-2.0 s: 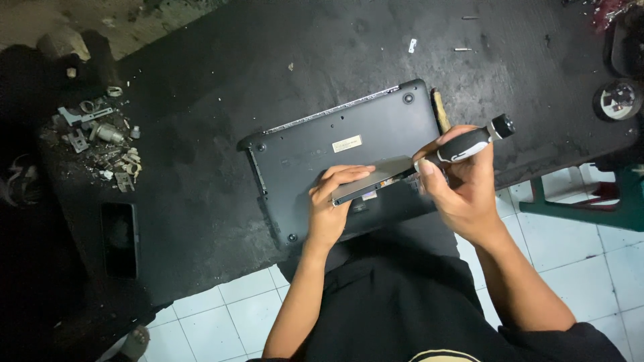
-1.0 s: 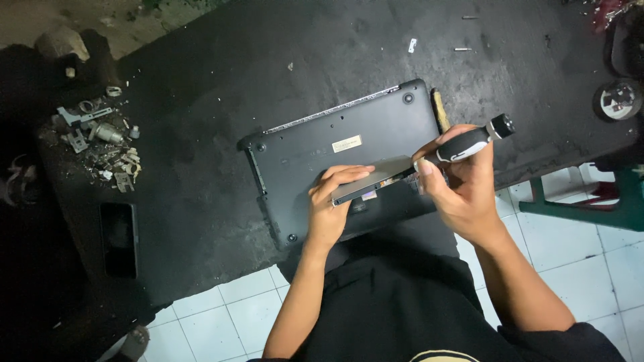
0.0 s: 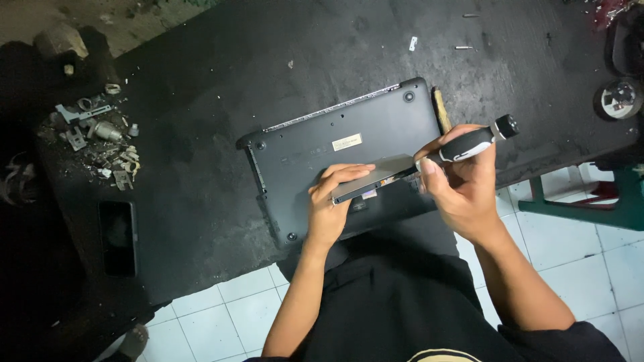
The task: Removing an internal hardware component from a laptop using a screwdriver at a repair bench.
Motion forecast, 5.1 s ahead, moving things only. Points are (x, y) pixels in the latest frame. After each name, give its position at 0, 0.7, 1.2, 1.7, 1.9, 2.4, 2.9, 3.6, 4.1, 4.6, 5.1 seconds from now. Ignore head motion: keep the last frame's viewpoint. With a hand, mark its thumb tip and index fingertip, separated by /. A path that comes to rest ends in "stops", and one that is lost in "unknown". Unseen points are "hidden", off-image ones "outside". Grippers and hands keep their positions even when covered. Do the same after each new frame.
black and white screwdriver: (463, 148) (462, 150) (461, 182) (452, 182) (451, 180) (449, 180) (527, 156) (469, 109) stops
silver optical drive: (375, 179) (375, 178) (376, 176) (374, 176) (374, 176) (375, 176) (379, 177) (370, 179) (386, 229) (380, 222) (354, 226)
left hand: (363, 179)/(368, 176) (363, 178)/(367, 176) (361, 178)/(365, 175) (361, 178)/(365, 175) (363, 178)/(366, 176) (362, 178)/(366, 176) (360, 184)/(366, 175) (361, 183)/(365, 177) (378, 224)/(379, 220) (381, 222)/(382, 217) (305, 236)/(340, 221)
right hand: (425, 162)/(443, 140) (423, 165)/(442, 143) (407, 186)/(437, 166) (400, 182)/(422, 166) (397, 181)/(421, 163) (399, 180)/(419, 168) (498, 158)/(515, 144) (436, 177)/(425, 147) (448, 236)/(426, 226) (447, 214)/(424, 209) (424, 232)/(392, 214)

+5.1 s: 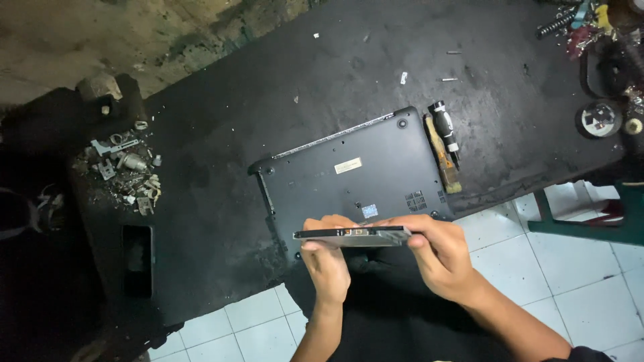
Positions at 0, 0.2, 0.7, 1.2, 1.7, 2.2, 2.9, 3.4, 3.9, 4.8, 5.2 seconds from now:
black and white screwdriver: (446, 132) (446, 132) (446, 132) (446, 132) (446, 132) (446, 132) (446, 132) (446, 132) (446, 132) (435, 134) (408, 151)
silver optical drive: (352, 236) (353, 232) (351, 221) (348, 223) (351, 224) (358, 213) (366, 207) (364, 206) (352, 199) (359, 195) (358, 195)
left hand: (307, 245)/(340, 233) (306, 236)/(340, 235) (312, 224)/(334, 200) (298, 219)/(316, 201) (272, 241)/(337, 208) (324, 220)/(323, 194) (368, 209)/(345, 192) (372, 213)/(339, 184) (362, 199)/(326, 173) (365, 187)/(330, 172) (364, 188)/(336, 172)
right hand: (413, 238)/(386, 224) (411, 233)/(395, 226) (398, 210)/(384, 202) (401, 207)/(387, 228) (388, 210)/(374, 204) (439, 200)/(406, 171) (396, 197)/(391, 197) (390, 211)/(397, 206) (480, 156)/(488, 135) (427, 147)/(475, 94) (405, 162)/(443, 128)

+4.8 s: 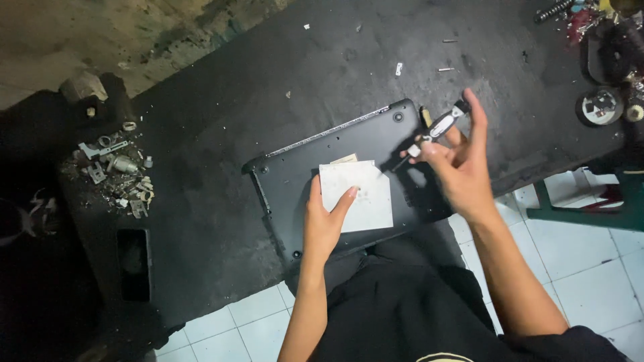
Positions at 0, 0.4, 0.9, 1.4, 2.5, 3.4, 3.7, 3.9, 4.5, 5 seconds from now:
black and white screwdriver: (433, 134) (406, 151) (403, 151) (391, 158) (442, 167) (358, 222) stops
silver optical drive: (356, 196) (355, 196) (355, 196) (355, 196) (347, 189) stops
left hand: (362, 188)/(326, 173) (361, 190)/(332, 172) (360, 191)/(329, 174) (362, 188)/(326, 174) (346, 195)/(325, 174) (330, 187)/(309, 171) (328, 186)/(306, 172) (328, 187)/(309, 171) stops
right hand: (425, 146)/(473, 89) (402, 161)/(441, 126) (397, 158)/(431, 126) (386, 161)/(407, 136) (427, 170)/(481, 151) (355, 230)/(376, 204) (352, 229)/(374, 202) (360, 231)/(380, 207) (355, 229)/(374, 203) (361, 230)/(379, 206)

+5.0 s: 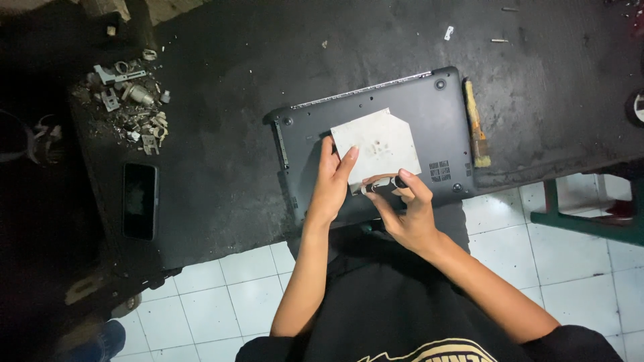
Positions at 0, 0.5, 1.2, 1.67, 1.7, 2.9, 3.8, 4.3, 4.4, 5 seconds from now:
black and white screwdriver: (380, 184) (362, 208) (366, 201) (364, 200) (363, 203) (366, 199) (369, 203) (369, 202) (372, 199) (436, 158)
right hand: (383, 197)/(409, 171) (357, 214)/(358, 192) (357, 205)/(365, 204) (358, 205)/(365, 204) (357, 203)/(362, 204) (367, 199)/(368, 203) (365, 210)/(373, 201) (367, 206)/(377, 197) (369, 202)/(383, 192) (417, 167)/(478, 129)

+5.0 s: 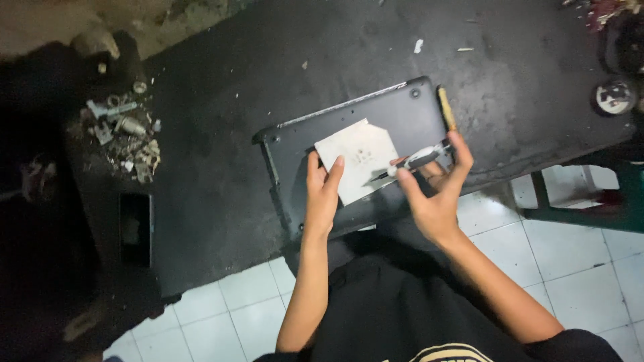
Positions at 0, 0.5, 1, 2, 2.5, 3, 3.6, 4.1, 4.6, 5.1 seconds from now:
black and white screwdriver: (415, 161) (452, 149) (422, 192) (434, 52) (467, 131) (428, 200) stops
silver optical drive: (358, 161) (353, 175) (362, 189) (377, 195) (385, 176) (383, 179) (383, 182) stops
small metal bracket: (419, 46) (419, 46) (419, 46) hidden hidden (389, 176) (389, 180) stops
left hand: (346, 158)/(329, 143) (341, 166)/(332, 150) (374, 200)/(344, 183) (371, 205)/(375, 192) (384, 185)/(378, 177) (391, 182)/(383, 176) (391, 185)/(384, 182) stops
right hand: (399, 171)/(450, 131) (439, 155)/(435, 137) (399, 187)/(411, 185) (436, 55)/(426, 42) (426, 125)/(427, 117) (405, 174)/(402, 177) (401, 178)/(394, 177) stops

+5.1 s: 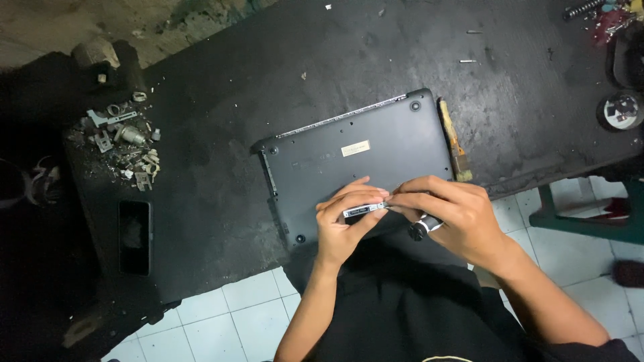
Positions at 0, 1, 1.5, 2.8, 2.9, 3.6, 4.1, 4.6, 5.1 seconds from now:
black and white screwdriver: (427, 224) (463, 31) (439, 23) (483, 132) (477, 136) (480, 191) (506, 259) (504, 250) (501, 250)
silver optical drive: (378, 207) (386, 199) (385, 199) (365, 181) stops
small metal bracket: (384, 205) (384, 200) (384, 199) (357, 140) stops
left hand: (390, 207)/(382, 202) (383, 203)/(380, 198) (383, 204)/(381, 197) (355, 152)/(349, 147) (354, 153)/(348, 147) (402, 234)/(399, 227) (395, 240)/(384, 234) stops
right hand: (401, 195)/(393, 201) (466, 18)/outside (425, 30)/outside (469, 138)/(530, 104) (460, 142)/(524, 105) (460, 208)/(546, 154) (466, 257)/(519, 242) (457, 249)/(468, 230) (456, 247)/(473, 232)

